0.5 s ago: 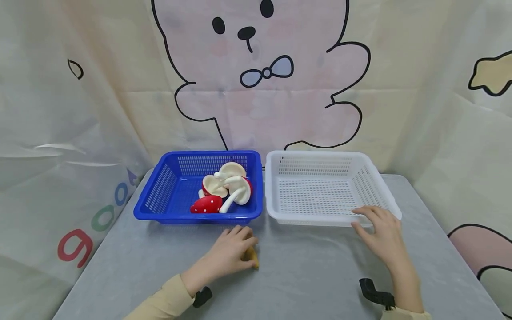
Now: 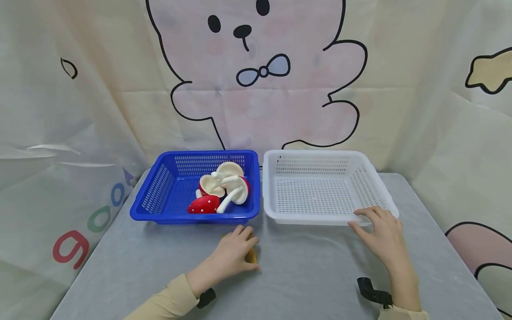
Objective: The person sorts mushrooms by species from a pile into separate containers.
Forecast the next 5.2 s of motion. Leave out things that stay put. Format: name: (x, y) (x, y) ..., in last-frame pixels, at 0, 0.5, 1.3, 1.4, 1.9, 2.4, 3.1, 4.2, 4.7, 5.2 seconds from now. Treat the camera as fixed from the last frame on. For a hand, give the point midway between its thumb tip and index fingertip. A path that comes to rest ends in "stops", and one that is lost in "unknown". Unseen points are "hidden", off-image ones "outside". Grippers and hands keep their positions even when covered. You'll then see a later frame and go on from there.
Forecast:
yellow toy mushroom: (251, 254) (251, 254) (255, 252) (258, 251) (272, 246) (284, 233) (300, 204) hidden (285, 195) (285, 195)
left hand: (263, 258) (263, 258) (266, 261) (267, 261) (282, 257) (294, 243) (309, 214) (307, 194) (303, 194) (306, 199)

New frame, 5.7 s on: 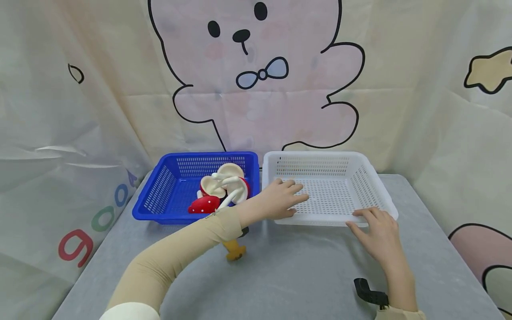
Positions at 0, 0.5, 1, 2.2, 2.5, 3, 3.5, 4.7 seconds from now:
yellow toy mushroom: (234, 250) (234, 250) (234, 250) (234, 250) (234, 250) (233, 249) (240, 248) (281, 228)
left hand: (307, 207) (296, 218) (277, 244) (243, 257) (242, 256) (241, 256) (248, 254) (290, 235)

